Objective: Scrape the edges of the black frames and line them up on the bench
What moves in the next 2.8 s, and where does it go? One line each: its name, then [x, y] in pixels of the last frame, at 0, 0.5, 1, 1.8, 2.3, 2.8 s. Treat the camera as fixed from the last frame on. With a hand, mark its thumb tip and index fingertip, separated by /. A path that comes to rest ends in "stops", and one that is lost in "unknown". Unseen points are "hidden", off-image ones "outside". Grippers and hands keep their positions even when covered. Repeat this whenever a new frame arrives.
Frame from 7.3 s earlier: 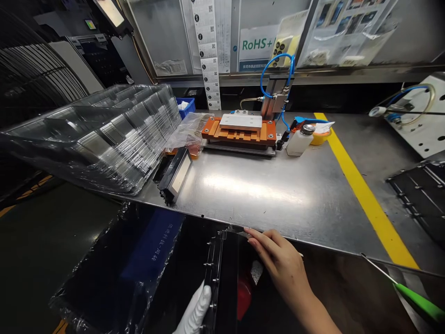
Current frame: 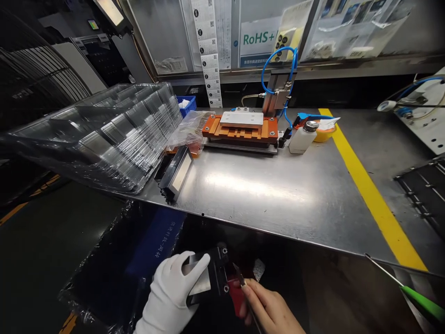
black plastic frame with window: [198, 278] [190, 277] [184, 280] [183, 281] [184, 283] [192, 286]
metal scraping knife: [246, 289] [238, 302] [238, 312] [247, 281] stops
left hand: [188, 281]/[206, 257] [181, 277]/[211, 257] [179, 278]/[213, 256] [182, 287]/[214, 262] [179, 295]/[215, 265] [177, 304]/[216, 277]
right hand: [244, 285]/[238, 309] [231, 289]/[225, 307] [235, 284]/[217, 304] [246, 283]/[236, 268] [249, 280]/[238, 266] [245, 286]/[234, 271]

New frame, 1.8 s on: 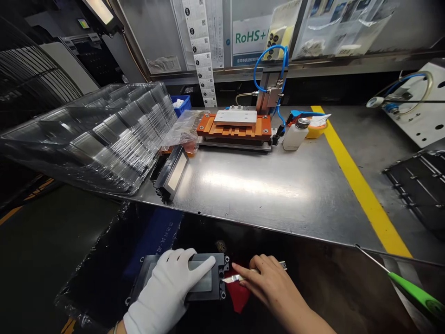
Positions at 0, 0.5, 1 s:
black plastic frame with window: [181, 278] [181, 281] [190, 283]
left hand: [179, 285]/[211, 259] [177, 293]/[212, 262] [175, 301]/[213, 274]

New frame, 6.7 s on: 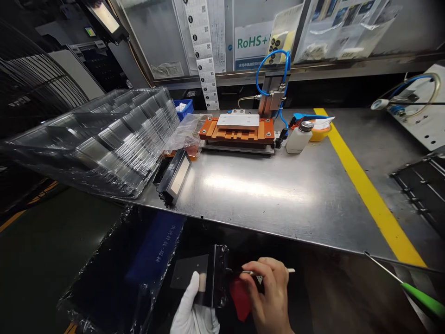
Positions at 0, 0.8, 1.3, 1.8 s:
black plastic frame with window: hidden [194, 273] [166, 283] [166, 289]
metal scraping knife: [256, 273] [239, 289] [237, 293] [233, 295]
right hand: [245, 276]/[244, 268] [218, 300]/[237, 293] [233, 286]/[222, 297] [228, 281]/[220, 298]

